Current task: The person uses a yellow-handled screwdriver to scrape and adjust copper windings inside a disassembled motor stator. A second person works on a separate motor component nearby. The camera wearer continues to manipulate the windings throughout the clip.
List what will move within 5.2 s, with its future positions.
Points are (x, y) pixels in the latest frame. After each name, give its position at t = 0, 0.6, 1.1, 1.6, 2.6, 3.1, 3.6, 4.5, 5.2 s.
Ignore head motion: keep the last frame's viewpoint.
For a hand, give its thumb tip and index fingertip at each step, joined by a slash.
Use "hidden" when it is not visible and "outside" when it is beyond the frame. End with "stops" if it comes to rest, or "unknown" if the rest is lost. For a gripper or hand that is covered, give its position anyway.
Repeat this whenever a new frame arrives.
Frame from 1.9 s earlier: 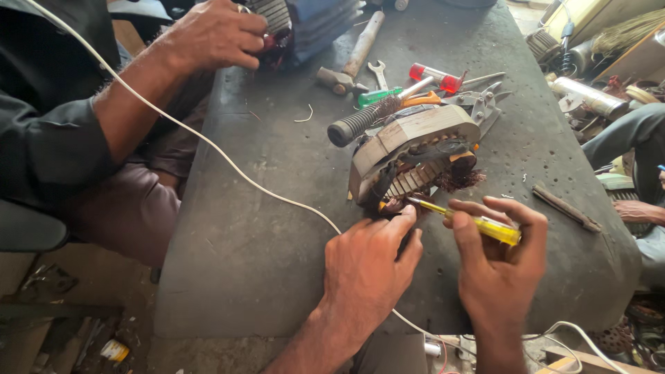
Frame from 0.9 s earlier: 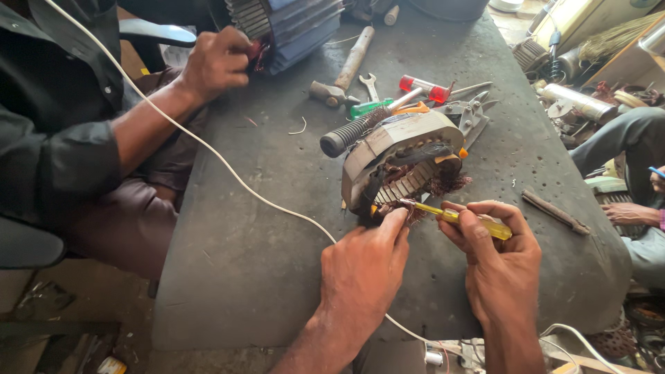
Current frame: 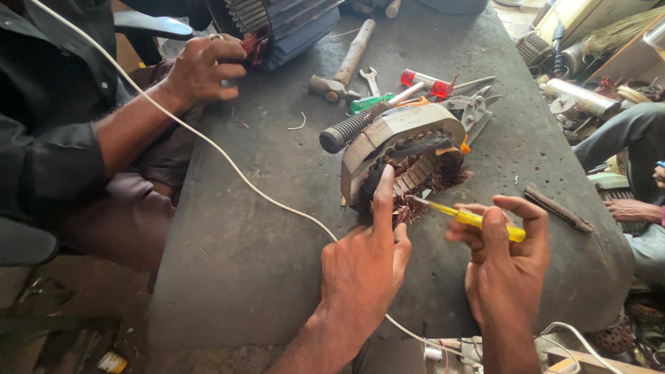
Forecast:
yellow-handled screwdriver: (474, 219) (462, 220) (463, 219) (467, 220) (422, 200) (446, 198) (475, 195) (478, 189) (485, 189)
left hand: (402, 234)/(381, 174) (402, 227)/(396, 212) (401, 233)/(399, 186) (400, 233)/(379, 166) (406, 245)/(403, 227) (402, 242)/(402, 224) (403, 239)/(401, 231) (364, 135)/(400, 101) (390, 133)/(407, 123)
right hand: (496, 212)/(499, 201) (467, 217)/(473, 207) (471, 217)/(475, 206) (475, 217)/(480, 203) (407, 210)/(397, 175) (418, 175)/(434, 182) (422, 180)/(502, 128) (435, 174)/(474, 122) (445, 170)/(478, 121)

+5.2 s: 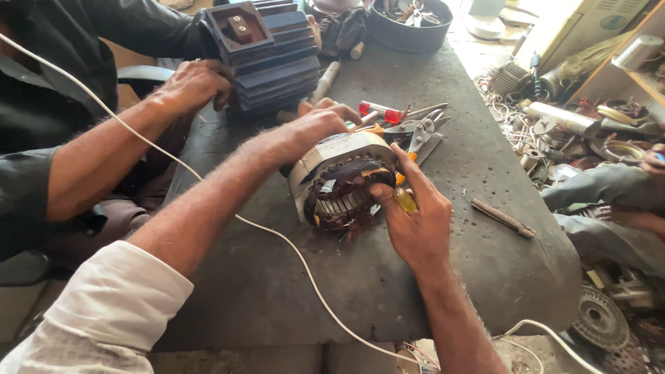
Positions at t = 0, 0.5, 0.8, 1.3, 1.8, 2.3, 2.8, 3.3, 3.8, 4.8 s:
left hand: (345, 157)/(361, 148) (350, 152)/(364, 137) (312, 164)/(349, 137) (338, 145)/(357, 141) (319, 151)/(393, 119) (344, 168)/(375, 153) (331, 149)/(340, 146) (290, 131)/(301, 131) (231, 117)/(247, 112) (330, 249)/(296, 171)

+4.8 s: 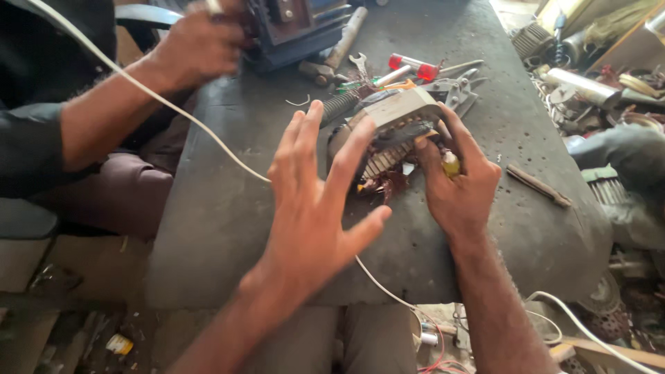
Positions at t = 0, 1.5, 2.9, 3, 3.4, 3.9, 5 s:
yellow-handled screwdriver: (450, 163) (428, 204) (434, 192) (436, 193) (432, 215) (426, 209) (431, 209)
left hand: (380, 211)/(362, 121) (382, 202)/(357, 102) stops
right hand: (422, 139)/(445, 105) (428, 186)/(420, 189) (432, 185)/(435, 181) (436, 186)/(437, 180) (430, 199)/(441, 197) (422, 197)/(427, 199) (422, 205)/(430, 198)

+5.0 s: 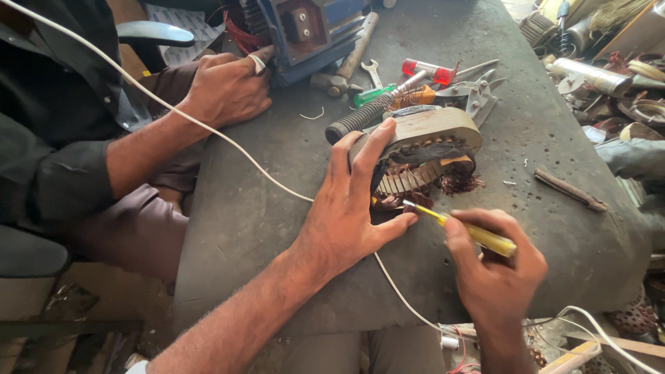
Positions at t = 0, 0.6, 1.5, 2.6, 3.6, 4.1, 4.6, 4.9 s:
yellow-handled screwdriver: (463, 229) (453, 235) (472, 207) (473, 223) (471, 223) (468, 219) (464, 216) (472, 206)
right hand: (453, 224)/(462, 217) (438, 228)/(449, 222) (480, 210)/(480, 200) (468, 216)/(471, 210) (463, 217)/(467, 210) (464, 214)/(466, 208) (462, 212)/(464, 206) (463, 212)/(465, 191)

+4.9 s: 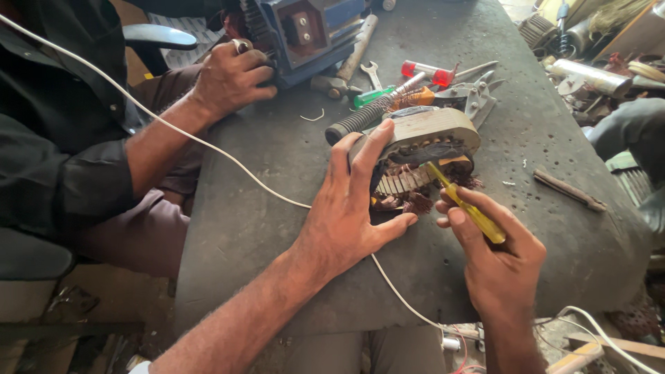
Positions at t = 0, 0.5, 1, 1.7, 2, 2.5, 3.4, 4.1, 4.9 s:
yellow-handled screwdriver: (468, 207) (502, 245) (467, 235) (424, 240) (427, 239) (430, 240) (420, 246) (415, 252) (510, 262)
left hand: (411, 224)/(380, 125) (406, 188)/(356, 106) (422, 112)/(370, 161) (419, 123)/(418, 162) (417, 124)/(419, 161) (403, 112)/(427, 137) (401, 120)/(413, 105) (372, 86)/(394, 74) (386, 100)/(417, 109)
right hand: (459, 213)/(460, 192) (511, 217)/(513, 229) (430, 226)/(425, 213) (424, 238)/(412, 185) (424, 221)/(427, 171) (420, 224)/(440, 167) (422, 239)/(406, 190) (422, 257)/(398, 206) (490, 232)/(465, 223)

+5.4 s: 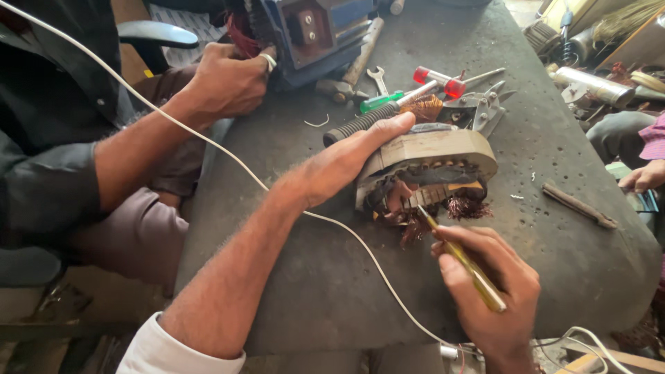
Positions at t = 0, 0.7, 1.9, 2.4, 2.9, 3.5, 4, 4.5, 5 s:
yellow-handled screwdriver: (465, 262) (460, 262) (474, 243) (481, 243) (490, 248) (465, 247) (475, 232) (477, 230) (486, 229)
left hand: (399, 118)/(420, 166) (393, 118)/(416, 170) (386, 123)/(411, 119) (395, 123)/(417, 138) (393, 129)/(417, 135) (392, 124)/(415, 113) (396, 116)/(421, 149) (397, 117)/(422, 138) (393, 123)/(418, 139)
right hand: (447, 257)/(446, 233) (441, 249)/(452, 243) (462, 230)/(465, 222) (466, 230)/(468, 220) (486, 231)/(484, 225) (448, 244)/(463, 226) (454, 233)/(462, 215) (459, 229)/(462, 217) (472, 230)/(473, 215)

